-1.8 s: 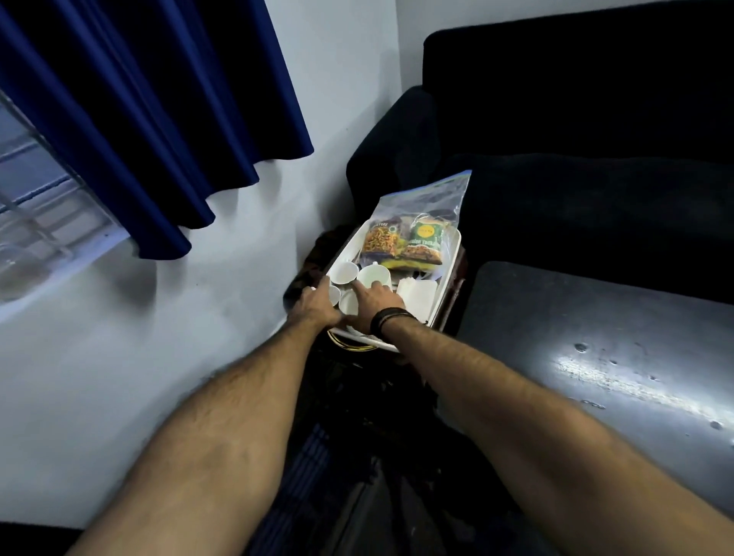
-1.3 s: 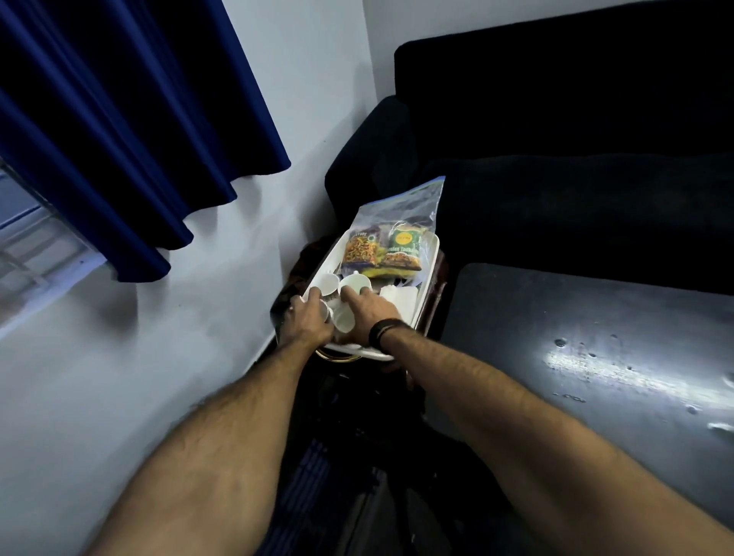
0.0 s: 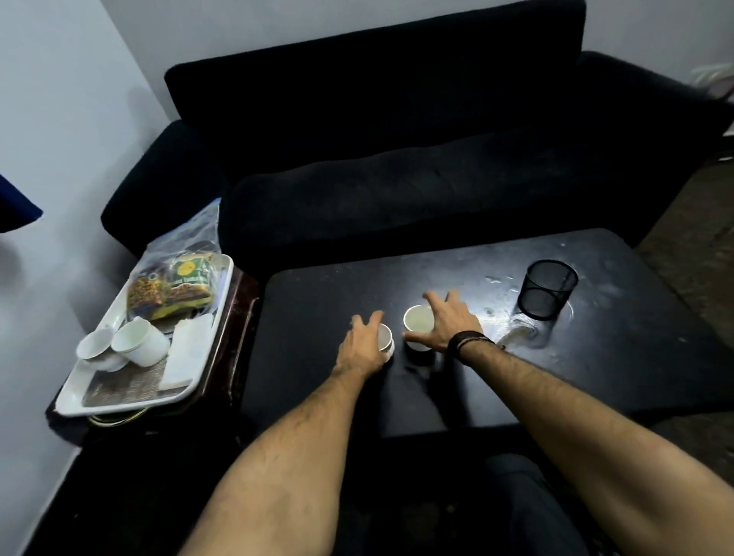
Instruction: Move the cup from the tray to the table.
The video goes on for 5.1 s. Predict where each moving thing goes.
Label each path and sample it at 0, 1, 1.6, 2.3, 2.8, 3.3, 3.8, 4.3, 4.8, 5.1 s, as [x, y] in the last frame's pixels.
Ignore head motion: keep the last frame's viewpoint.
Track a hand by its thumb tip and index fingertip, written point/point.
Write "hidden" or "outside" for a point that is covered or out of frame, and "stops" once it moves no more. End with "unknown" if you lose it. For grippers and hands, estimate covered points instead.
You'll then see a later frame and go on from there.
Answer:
small white patterned cup: [383, 340] [387, 322] stops
small white patterned cup: [101, 350] [101, 350] [101, 350] [103, 340] [110, 331] [264, 265] [375, 278] [383, 283] [377, 289] [377, 289]
large white mug: [140, 343] [140, 343] [140, 343] [129, 340] [134, 323] [325, 241] [412, 272] [409, 282] stops
left hand: [390, 351]/[380, 319] [398, 331]/[378, 305] [248, 338]/[233, 306] [130, 352]/[84, 326] [117, 349]/[90, 322] [273, 265]/[263, 244] [383, 279]/[378, 266] [390, 289]/[387, 272] [374, 269]/[352, 246] [319, 270]/[294, 250]
right hand: [404, 337]/[426, 301] [419, 333]/[413, 294] [284, 313]/[283, 274] [124, 359]/[125, 319] [128, 344]/[127, 309] [318, 256]/[321, 224] [407, 282]/[404, 258] [407, 292]/[401, 269] [406, 255]/[411, 224] [368, 254]/[373, 222]

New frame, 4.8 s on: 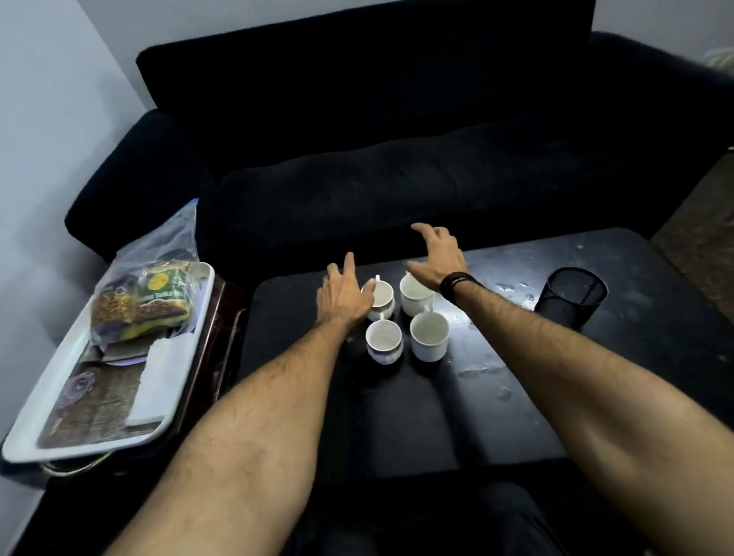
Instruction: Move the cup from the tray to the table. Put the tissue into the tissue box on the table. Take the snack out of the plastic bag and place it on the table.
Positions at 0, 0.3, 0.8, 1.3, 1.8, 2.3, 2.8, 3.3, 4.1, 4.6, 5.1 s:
folded white tissues: [162, 378] [162, 378] [162, 378] [163, 365] [174, 319] [333, 272] [604, 245] [569, 276] [579, 269] stops
left hand: [373, 280]/[347, 253] [309, 285]/[280, 260] [149, 377]/[126, 367] [159, 394]/[141, 399] [160, 347]/[164, 349] [307, 285]/[303, 295] [515, 327]/[495, 317] [542, 349]/[520, 320] [525, 358]/[504, 308] [321, 336]/[294, 292] [167, 375]/[130, 360]
right hand: [411, 265]/[415, 228] [367, 266]/[372, 227] [178, 371]/[187, 331] [157, 396]/[169, 363] [170, 335]/[175, 342] [346, 284]/[350, 278] [677, 240]/[661, 232] [632, 264]/[611, 255] [552, 270]/[553, 217] [319, 309]/[318, 265] [161, 323]/[185, 287]

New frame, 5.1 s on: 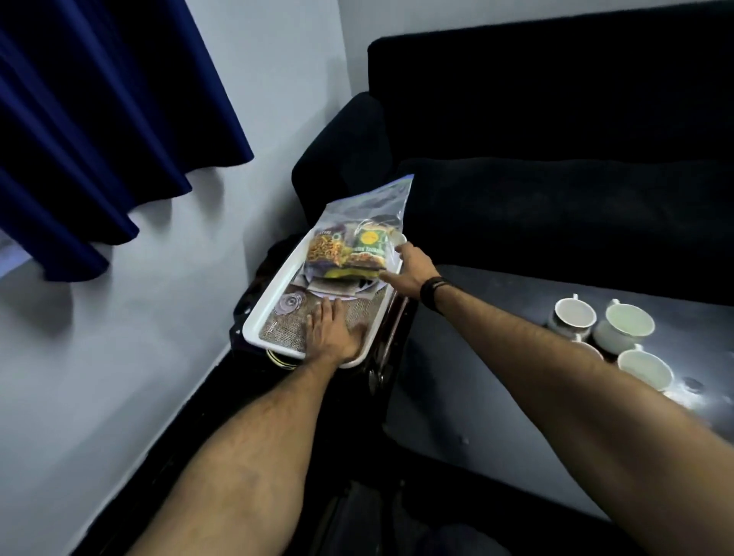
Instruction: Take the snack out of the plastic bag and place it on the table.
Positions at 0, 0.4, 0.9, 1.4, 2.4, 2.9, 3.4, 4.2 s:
clear plastic zip bag: [358, 233] [357, 234] [355, 197] [466, 224] [495, 322] [504, 327] [503, 328] [496, 319]
green snack packet: [369, 246] [369, 246] [361, 234] hidden hidden hidden hidden hidden
yellow snack packet: [352, 273] [352, 273] hidden hidden [521, 345] hidden hidden [529, 349]
dark and orange snack packet: [327, 248] [327, 248] [331, 239] hidden hidden hidden [510, 312] [499, 307]
left hand: [364, 319]/[335, 296] [367, 308]/[336, 290] [366, 309]/[337, 294] [404, 267]/[383, 266] [499, 281]/[509, 297] [515, 291]/[514, 313] [493, 311]/[472, 333] [452, 272]/[436, 277]
right hand: [378, 274]/[397, 250] [377, 229]/[412, 221] [372, 188]/[369, 198] [481, 231]/[473, 232] [513, 266]/[515, 288] [536, 296]/[541, 304] [543, 292]/[551, 282] [583, 272]/[587, 267]

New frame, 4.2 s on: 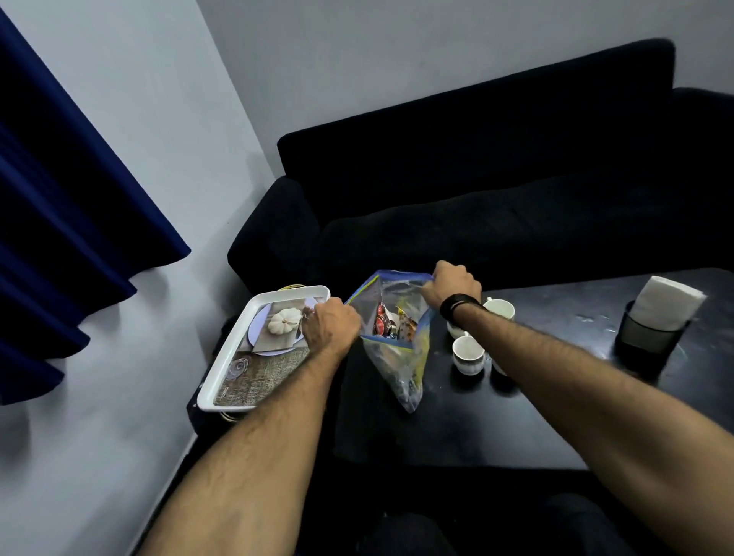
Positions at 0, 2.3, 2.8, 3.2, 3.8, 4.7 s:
clear plastic zip bag: [396, 334] [392, 340] [380, 316] [341, 323] [363, 327] [402, 349]
green snack packet: hidden [409, 333] [458, 268] [429, 308] [405, 367] [407, 389]
yellow snack packet: [420, 350] [411, 351] [448, 291] [425, 330] [412, 359] [434, 357]
dark and orange snack packet: [392, 324] [374, 342] [351, 313] [310, 314] [325, 318] [377, 326]
left hand: [344, 307]/[338, 313] [351, 353]/[367, 355] [331, 344]/[335, 343] [290, 342]/[292, 342] [311, 342]/[312, 344] [353, 345]/[352, 351]
right hand: [432, 284]/[437, 280] [411, 306]/[407, 302] [455, 272]/[468, 257] [423, 309]/[440, 298] [403, 355]/[420, 338] [405, 330]/[407, 326]

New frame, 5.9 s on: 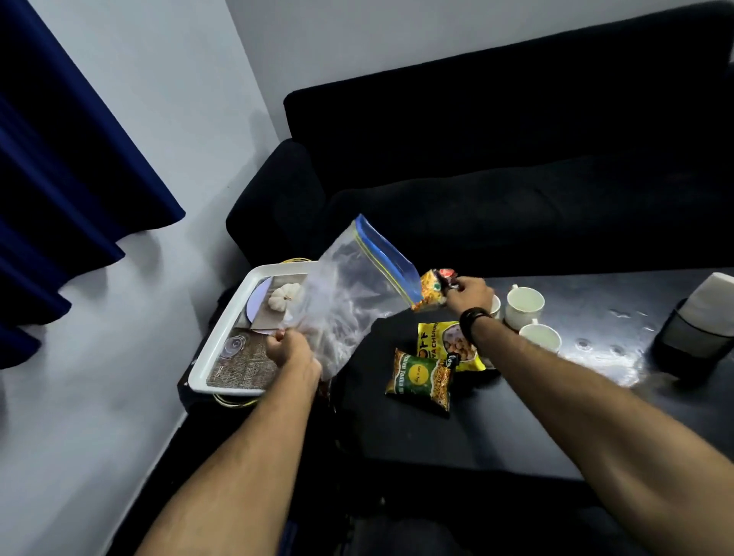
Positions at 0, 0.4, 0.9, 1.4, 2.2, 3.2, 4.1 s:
clear plastic zip bag: [350, 295] [370, 309] [384, 290] [392, 298] [490, 298] outside hidden
dark and orange snack packet: [435, 288] [406, 325] [398, 328] stops
left hand: [291, 339]/[289, 329] [308, 334]/[301, 327] [364, 293]/[331, 294] [381, 267]/[358, 275] [487, 324]/[486, 287] outside outside
right hand: [450, 290]/[448, 290] [434, 314]/[437, 316] [403, 279]/[414, 265] [406, 292]/[416, 262] [469, 291]/[484, 273] outside outside

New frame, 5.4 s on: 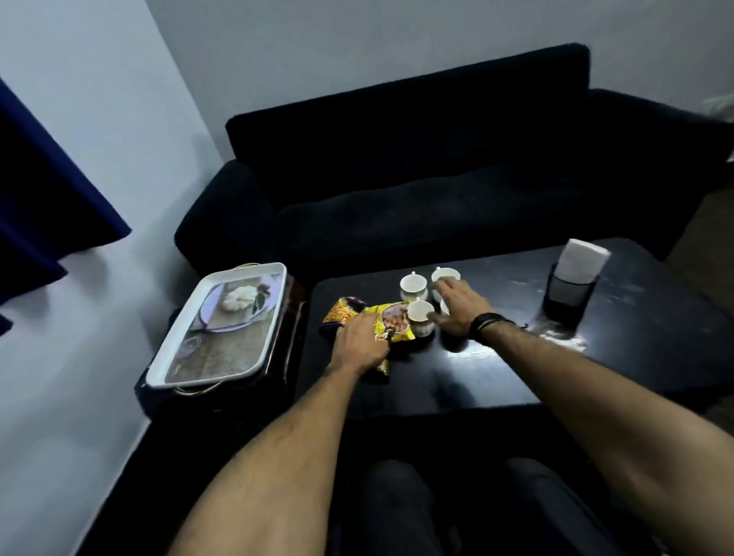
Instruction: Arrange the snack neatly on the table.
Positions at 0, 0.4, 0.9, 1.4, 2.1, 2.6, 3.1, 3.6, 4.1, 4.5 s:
green snack packet: [378, 366] [354, 350] [340, 354] [342, 345] [334, 327] [331, 327] stops
yellow snack packet: [391, 321] [391, 321] [391, 321] [391, 321] [391, 321] [381, 325] [368, 333] [375, 321] [376, 319] [372, 323]
dark and orange snack packet: [343, 312] [343, 312] [334, 315] [340, 308] [331, 295] stops
left hand: [384, 342]/[375, 316] [360, 353]/[339, 344] [347, 350]/[327, 337] [346, 345]/[325, 327] [336, 328]/[325, 316] [335, 333]/[319, 321] [334, 332]/[313, 324] [335, 333]/[324, 318] stops
right hand: [429, 316]/[432, 288] [366, 365]/[367, 344] [335, 330]/[328, 302] [335, 311]/[343, 294] [334, 307]/[333, 284] [368, 334]/[379, 302] [353, 318]/[363, 304] [351, 322]/[364, 299] [355, 331]/[360, 309] [327, 298]/[322, 282]

